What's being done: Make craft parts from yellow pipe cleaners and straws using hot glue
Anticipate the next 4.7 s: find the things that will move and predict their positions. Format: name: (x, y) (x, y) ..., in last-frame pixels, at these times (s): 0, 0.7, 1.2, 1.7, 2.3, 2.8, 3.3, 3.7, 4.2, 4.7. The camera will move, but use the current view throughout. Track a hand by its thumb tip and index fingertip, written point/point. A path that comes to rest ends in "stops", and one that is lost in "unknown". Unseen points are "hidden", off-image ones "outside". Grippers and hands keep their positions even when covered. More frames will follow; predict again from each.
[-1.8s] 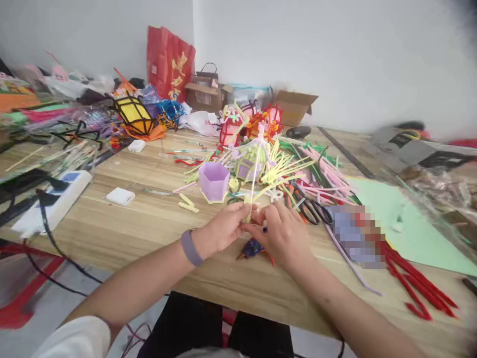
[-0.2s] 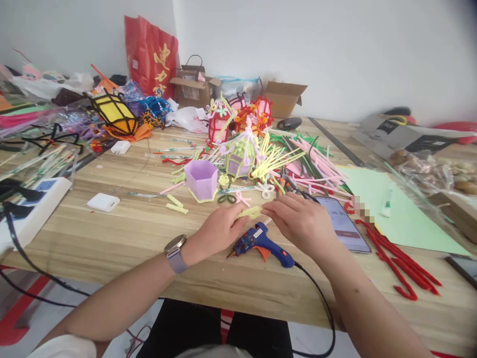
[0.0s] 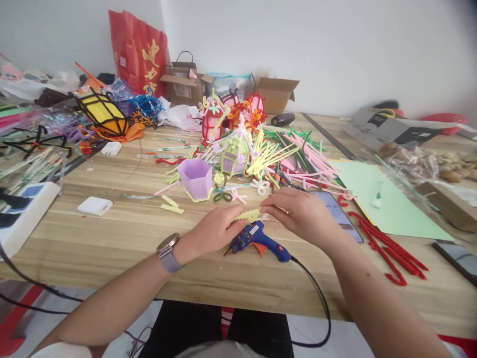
stick wrapped with yellow pipe cleaner: (250, 215) (250, 225) (244, 210) (252, 231) (251, 217) (251, 211) (235, 195) (240, 203) (242, 205) (244, 206)
left hand: (249, 220)/(241, 228) (255, 230)/(244, 239) (247, 211)/(244, 218) (252, 233)/(252, 240) (241, 218)/(241, 223) (251, 219)/(248, 217) (241, 199)/(244, 211) (245, 209)/(248, 218) (246, 211)/(245, 224) (246, 211)/(248, 222)
right hand: (264, 205)/(263, 211) (262, 221)/(264, 230) (261, 230)/(257, 237) (268, 223)/(269, 234) (261, 222)/(263, 239) (265, 209)/(270, 223) (236, 225)/(243, 219) (243, 221)/(248, 227) (250, 218)/(259, 218) (271, 200)/(270, 206)

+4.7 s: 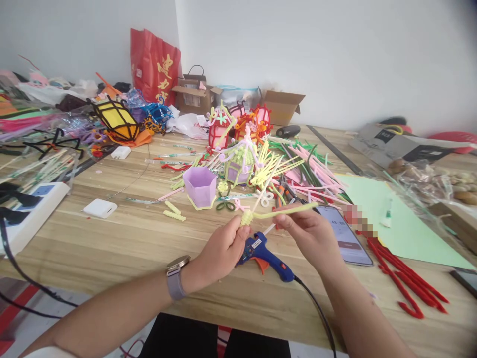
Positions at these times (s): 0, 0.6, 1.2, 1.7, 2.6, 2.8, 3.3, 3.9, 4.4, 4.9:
stick wrapped with yellow pipe cleaner: (247, 218) (229, 195) (239, 206) (242, 209) (242, 210) (243, 211) (240, 209) (232, 197) (239, 205) (247, 216)
blue hot glue gun: (259, 250) (269, 247) (301, 217) (297, 216) (294, 217) (294, 217) (286, 224) (253, 256) (251, 252) (251, 252)
left hand: (249, 224)/(250, 236) (231, 200)/(226, 212) (238, 211)/(235, 221) (241, 216)/(235, 226) (242, 217)/(236, 228) (242, 216)/(234, 228) (240, 216)/(237, 226) (232, 200)/(235, 209) (239, 208)/(240, 221) (240, 222)/(237, 231)
right hand: (275, 214)/(274, 219) (281, 264)/(276, 257) (293, 223)/(286, 235) (285, 222)/(283, 234) (282, 223)/(282, 236) (281, 224)/(282, 237) (273, 231)/(272, 226) (252, 261)/(252, 265) (264, 216)/(264, 212) (263, 209)/(263, 216)

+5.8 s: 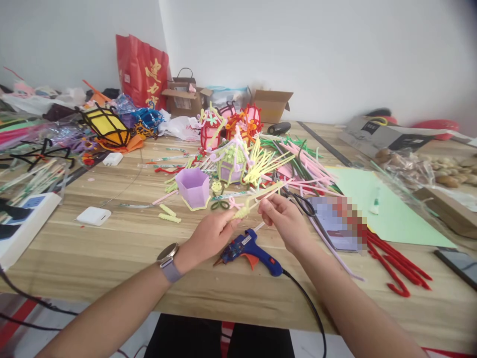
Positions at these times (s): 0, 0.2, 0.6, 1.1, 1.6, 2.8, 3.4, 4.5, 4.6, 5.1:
stick wrapped with yellow pipe cleaner: (242, 212) (244, 216) (224, 202) (226, 200) (238, 211) (223, 209) (223, 209) (232, 217) (229, 216) (217, 196)
black scissors: (300, 202) (300, 202) (300, 202) (300, 202) (300, 202) (300, 202) (309, 179) (260, 204) (262, 201) (248, 232)
left hand: (239, 219)/(240, 225) (245, 221)/(243, 233) (233, 204)/(235, 212) (235, 206)/(243, 214) (244, 219)/(239, 235) (230, 204)/(227, 202) (228, 201)/(223, 199) (239, 213)/(232, 207) (235, 209)/(228, 204) (221, 196)/(217, 194)
right hand: (260, 198)/(259, 204) (256, 200)/(258, 209) (234, 205)/(241, 179) (233, 217)/(235, 198) (252, 193)/(245, 194) (301, 206)/(297, 201) (304, 181)/(316, 160) (243, 201)/(262, 191) (250, 198)/(262, 190) (248, 218)/(232, 223)

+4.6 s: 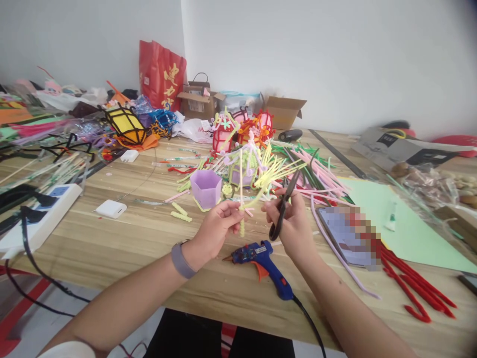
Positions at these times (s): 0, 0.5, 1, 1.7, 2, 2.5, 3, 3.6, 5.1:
stick wrapped with yellow pipe cleaner: (242, 219) (231, 199) (241, 206) (245, 212) (244, 213) (245, 211) (242, 211) (244, 224) (233, 208)
black scissors: (283, 207) (267, 236) (272, 236) (267, 239) (264, 241) (263, 238) (276, 229) (259, 219) (259, 218)
left hand: (249, 212)/(240, 207) (235, 198)/(231, 196) (245, 209)/(240, 207) (246, 214)/(249, 218) (246, 214)/(252, 219) (248, 213)/(253, 217) (245, 209)/(246, 204) (256, 215)/(251, 221) (242, 200)/(239, 201)
right hand: (265, 203)/(277, 196) (264, 222)/(244, 226) (279, 207)/(243, 229) (273, 209)/(238, 235) (266, 213)/(238, 236) (258, 211)/(243, 235) (261, 210)/(256, 226) (260, 213)/(258, 207) (297, 204)/(294, 209)

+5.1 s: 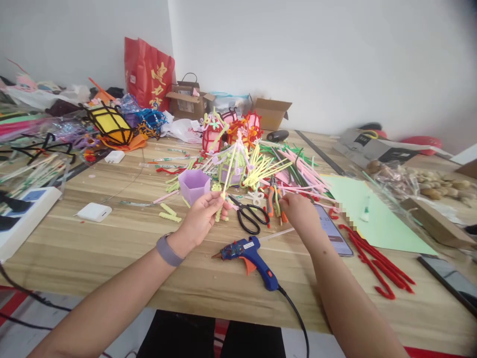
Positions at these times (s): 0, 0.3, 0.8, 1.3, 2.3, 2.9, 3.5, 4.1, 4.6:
stick wrapped with yellow pipe cleaner: (221, 206) (226, 214) (225, 215) (226, 214) (218, 205) (218, 205) (223, 208) (229, 198) (239, 189)
orange and gray pliers: (274, 200) (273, 196) (284, 188) (308, 171) (252, 201) (256, 182) (289, 187) (296, 195) (276, 207)
left hand: (229, 197)/(227, 199) (235, 206)/(233, 207) (235, 207)/(233, 209) (234, 207)/(233, 209) (227, 197)/(223, 202) (225, 195)/(221, 199) (231, 203)/(227, 206) (232, 194)/(231, 194) (242, 191)/(241, 193)
right hand: (283, 200)/(281, 205) (266, 202)/(274, 203) (288, 189)/(286, 201) (299, 189)/(293, 180) (274, 229)/(273, 231) (285, 213)/(282, 211) (309, 190)/(290, 189) (287, 212)/(276, 196) (284, 233)/(282, 227)

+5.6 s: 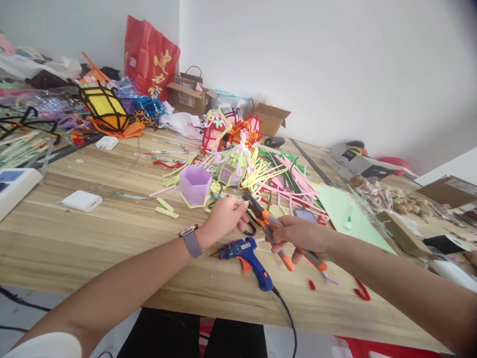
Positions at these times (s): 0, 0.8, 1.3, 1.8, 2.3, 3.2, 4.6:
stick wrapped with yellow pipe cleaner: (244, 204) (246, 208) (243, 212) (222, 217) (226, 214) (239, 217) (172, 209)
orange and gray pliers: (273, 225) (272, 225) (269, 231) (282, 219) (278, 206) (283, 208) (283, 208)
left hand: (247, 206)/(248, 216) (248, 210)/(248, 219) (245, 215)/(245, 227) (238, 200)/(237, 205) (221, 213)/(224, 218) (243, 212)/(245, 210) (167, 211)/(174, 213)
right hand: (273, 242)/(270, 237) (273, 244)/(267, 236) (267, 245)/(262, 241) (271, 229)/(268, 227) (268, 202)/(273, 205) (233, 233)/(241, 189) (267, 201)/(261, 206)

